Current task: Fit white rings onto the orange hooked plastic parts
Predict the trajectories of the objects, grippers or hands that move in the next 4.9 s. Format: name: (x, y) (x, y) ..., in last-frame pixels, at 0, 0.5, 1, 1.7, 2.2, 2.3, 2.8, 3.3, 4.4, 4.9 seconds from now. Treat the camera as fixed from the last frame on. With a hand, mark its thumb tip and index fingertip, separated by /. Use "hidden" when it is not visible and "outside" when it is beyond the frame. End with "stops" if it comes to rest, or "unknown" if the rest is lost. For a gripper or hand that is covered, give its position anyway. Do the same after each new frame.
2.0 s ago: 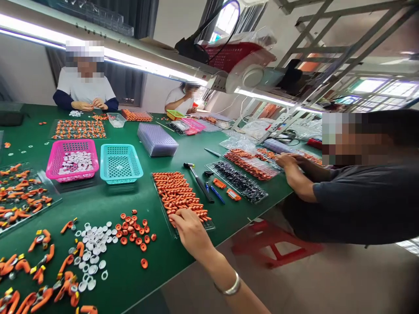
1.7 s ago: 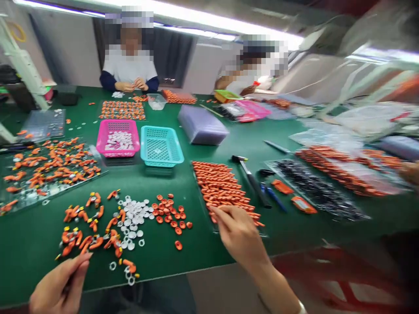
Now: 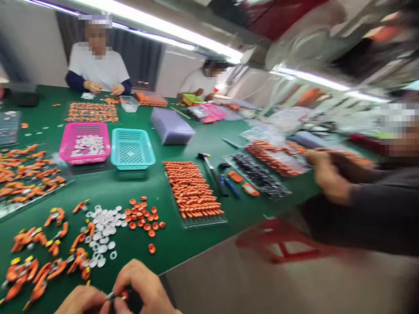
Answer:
orange hooked plastic part: (118, 297) (127, 287) (136, 276) (130, 279) (144, 275) (145, 272) (142, 275) (138, 272) (141, 283) (143, 274)
thin white ring: hidden hidden hidden (121, 284) (101, 293) (100, 300) stops

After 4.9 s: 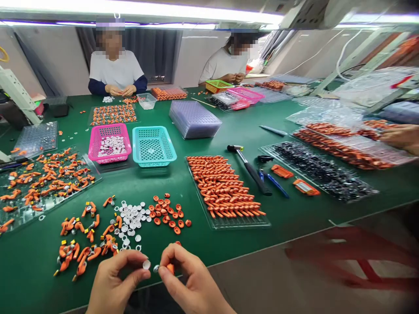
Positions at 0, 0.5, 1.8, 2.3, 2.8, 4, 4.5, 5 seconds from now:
orange hooked plastic part: (167, 269) (159, 268) (158, 274) (152, 279) (157, 275) (163, 284) (165, 277) (172, 278)
white round plastic insert: (146, 264) (146, 270) (148, 279) (141, 273) (152, 264) (154, 287) (158, 285) (162, 277)
left hand: (146, 270)/(146, 266) (147, 274)/(149, 271) (144, 277)/(134, 261) (145, 267)/(133, 265) (158, 275)/(154, 286) (156, 274)/(154, 273) unknown
right hand: (157, 268)/(163, 275) (148, 269)/(155, 277) (153, 282)/(151, 278) (156, 289)/(148, 277) (159, 277)/(157, 280) (164, 296)/(165, 285) (160, 278)/(165, 280) (168, 279)/(164, 288)

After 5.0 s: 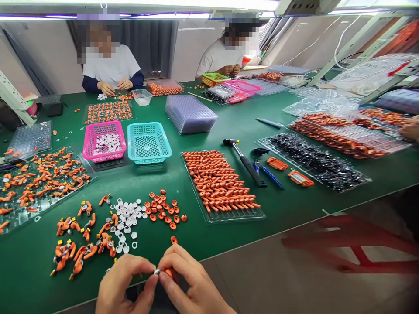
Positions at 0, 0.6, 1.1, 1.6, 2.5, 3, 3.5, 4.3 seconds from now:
orange hooked plastic part: (166, 273) (206, 255) (182, 259) (171, 264) (172, 269) (169, 269) (171, 279) (156, 272)
white round plastic insert: (156, 272) (195, 251) (171, 258) (158, 261) (159, 265) hidden hidden hidden
orange round cap: (174, 240) (169, 248) (165, 256) (154, 263) (155, 267) hidden hidden (150, 275)
left hand: (151, 274)/(155, 273) (171, 237)/(180, 240) (169, 263)/(171, 255) (156, 267)/(158, 263) (156, 267)/(158, 267) (158, 277)/(160, 276) (161, 293)/(163, 293) (153, 284)/(151, 272)
right hand: (163, 275)/(159, 283) (197, 250)/(199, 258) (175, 258)/(180, 267) (162, 261)/(167, 271) (164, 267)/(165, 278) (161, 280)/(162, 284) (151, 292)/(164, 286) (153, 276)/(151, 276)

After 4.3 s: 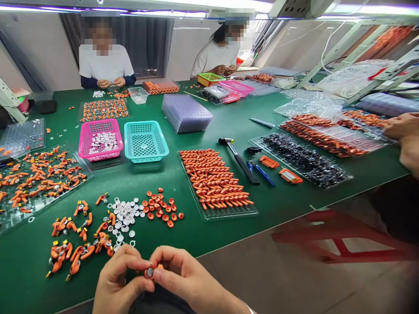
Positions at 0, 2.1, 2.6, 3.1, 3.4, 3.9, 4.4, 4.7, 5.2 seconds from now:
orange hooked plastic part: (155, 270) (158, 287) (156, 285) (154, 290) (156, 288) (151, 279) (146, 271) (147, 268) (151, 268)
orange round cap: (149, 273) (160, 281) (157, 280) (155, 285) (152, 278) (146, 269) (141, 260) (142, 258) (149, 260)
right hand: (152, 275)/(150, 274) (162, 294)/(164, 280) (160, 291)/(159, 276) (158, 296)/(160, 280) (158, 303)/(161, 277) outside/(162, 300) (145, 291)/(144, 268) (146, 289)/(147, 265) (147, 287)/(151, 266)

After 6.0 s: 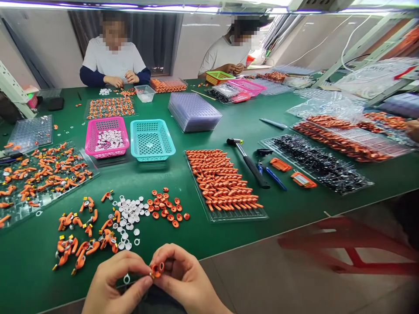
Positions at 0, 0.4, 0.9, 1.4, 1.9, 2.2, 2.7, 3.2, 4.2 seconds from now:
orange hooked plastic part: (156, 271) (153, 269) (155, 274) (157, 278) (156, 280) (152, 284) (153, 290) (151, 277) (150, 275)
orange round cap: (160, 266) (146, 259) (157, 264) (163, 283) (159, 285) (152, 288) (154, 293) hidden hidden
left hand: (149, 276)/(152, 281) (154, 277)/(151, 280) (153, 282)/(159, 286) (148, 279)/(152, 288) (148, 278)/(151, 287) (147, 278)/(150, 284) (147, 284)/(157, 279) (144, 279)/(149, 273) (140, 280)/(151, 278)
right hand: (150, 291)/(158, 269) (148, 289)/(157, 267) (149, 293)/(151, 267) (151, 282)/(159, 280) (156, 282)/(157, 283) (154, 280)/(152, 281) (156, 277)/(150, 282) (158, 297)/(149, 293) (156, 280)/(151, 276)

